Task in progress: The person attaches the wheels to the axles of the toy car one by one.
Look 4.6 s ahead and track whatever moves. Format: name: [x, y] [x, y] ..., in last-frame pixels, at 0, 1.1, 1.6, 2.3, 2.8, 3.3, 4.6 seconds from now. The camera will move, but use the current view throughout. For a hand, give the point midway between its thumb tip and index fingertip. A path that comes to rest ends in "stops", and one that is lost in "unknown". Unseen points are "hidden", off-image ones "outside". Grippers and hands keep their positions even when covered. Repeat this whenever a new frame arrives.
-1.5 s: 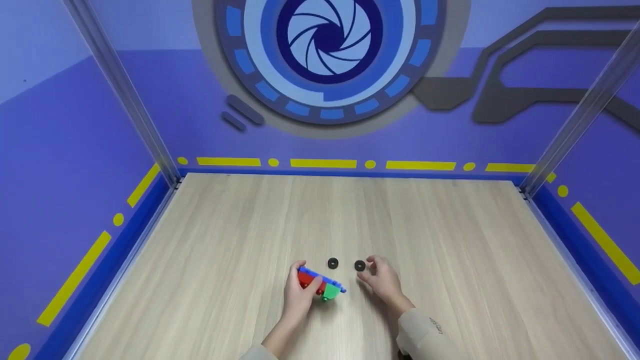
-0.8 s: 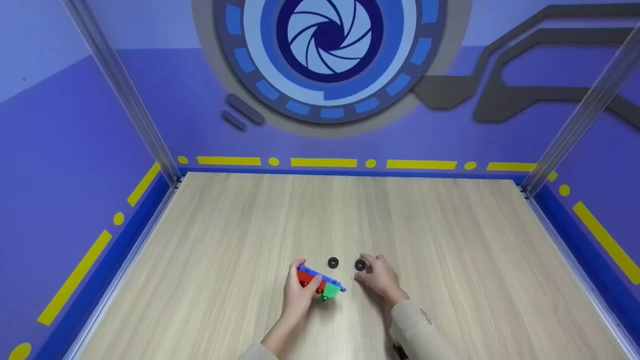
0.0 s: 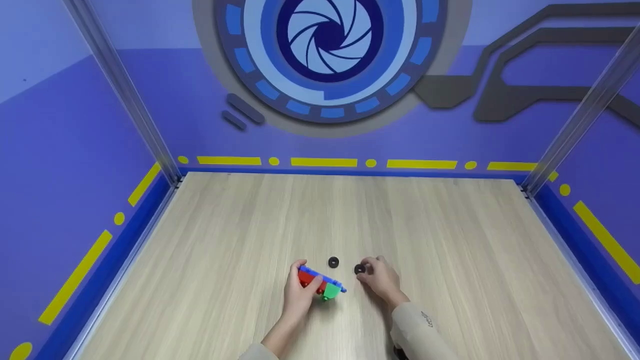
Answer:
black toy wheel: [360, 269] [374, 281] [369, 285] [363, 287] [363, 288] [360, 288] [345, 290]
right hand: [362, 272] [377, 284] [371, 288] [365, 293] [365, 293] [363, 292] [348, 294]

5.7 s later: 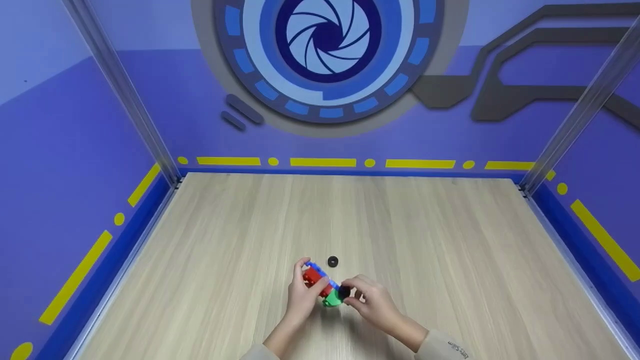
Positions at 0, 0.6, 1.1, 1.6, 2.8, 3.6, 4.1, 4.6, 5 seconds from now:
red, green and blue toy car: [323, 284] [321, 283] [321, 283] [320, 282] [323, 282] [322, 281] [320, 281] [317, 279] [306, 279]
black toy wheel: [344, 292] [342, 291] [341, 291] [339, 290] [343, 291] [342, 290] [339, 290] [333, 292] [320, 290]
left hand: [321, 270] [322, 269] [322, 267] [321, 265] [325, 265] [323, 264] [321, 263] [317, 264] [305, 264]
right hand: [345, 295] [343, 297] [342, 295] [339, 294] [343, 293] [341, 292] [339, 292] [333, 293] [335, 287]

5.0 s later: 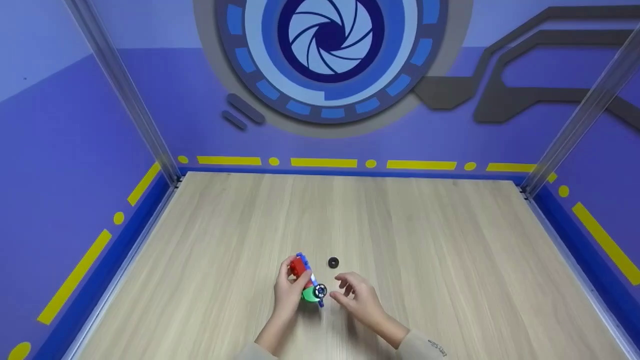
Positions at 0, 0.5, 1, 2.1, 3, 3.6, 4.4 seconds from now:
red, green and blue toy car: [306, 280] [293, 278] stops
black toy wheel: [320, 291] [306, 288] stops
black toy wheel: [333, 262] [333, 262] [333, 262] [340, 260] [340, 249] [340, 250] [343, 261]
left hand: [305, 265] [292, 265] stops
right hand: [336, 289] [342, 284] [339, 276] [338, 279] [338, 266] [336, 266] [343, 265]

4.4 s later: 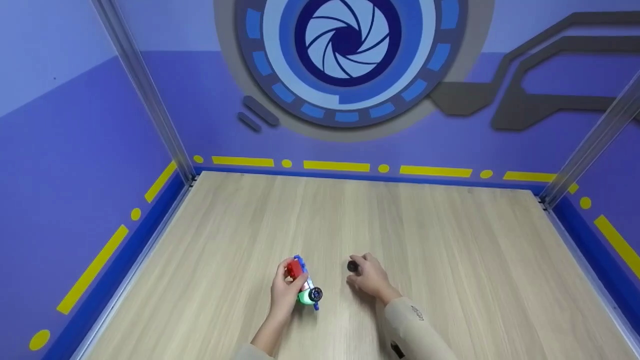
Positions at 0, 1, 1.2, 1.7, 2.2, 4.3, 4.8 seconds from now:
red, green and blue toy car: [301, 283] [302, 283] [303, 284] [307, 284] [311, 287] [332, 297] [336, 301]
black toy wheel: [315, 294] [316, 294] [317, 295] [320, 295] [324, 299] [343, 313] [346, 317]
black toy wheel: [353, 266] [356, 275] [359, 275] [366, 278] [366, 282] [345, 280] [346, 281]
left hand: [303, 268] [303, 268] [304, 268] [308, 269] [313, 271] [337, 279] [343, 282]
right hand: [353, 270] [356, 279] [358, 278] [366, 283] [367, 288] [345, 284] [346, 286]

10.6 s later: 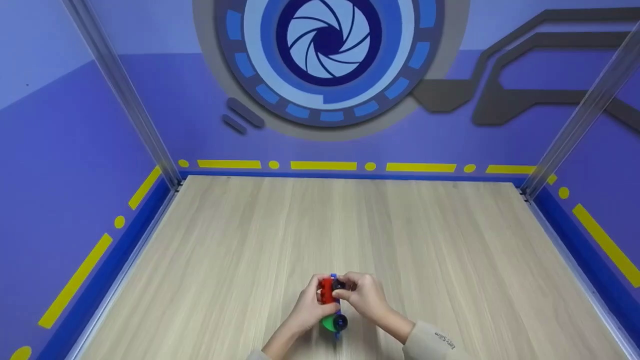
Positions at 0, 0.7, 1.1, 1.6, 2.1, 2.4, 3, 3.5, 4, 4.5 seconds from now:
red, green and blue toy car: [330, 306] [335, 304] [337, 301] [338, 301] [340, 300] [339, 298] [337, 290] [339, 289] [343, 287] [350, 279]
black toy wheel: [340, 322] [346, 319] [349, 316] [352, 316] [353, 314] [353, 310] [353, 294] [358, 287] [363, 279] [369, 272]
black toy wheel: [338, 286] [341, 283] [343, 280] [345, 280] [346, 280] [342, 277] [333, 268] [335, 267] [338, 266] [340, 263]
left hand: [340, 293] [344, 289] [341, 286] [341, 284] [342, 284] [340, 282] [332, 276] [335, 276] stops
right hand: [337, 289] [341, 285] [342, 283] [345, 283] [348, 283] [352, 284] [348, 297] [345, 301] [350, 299] [360, 286]

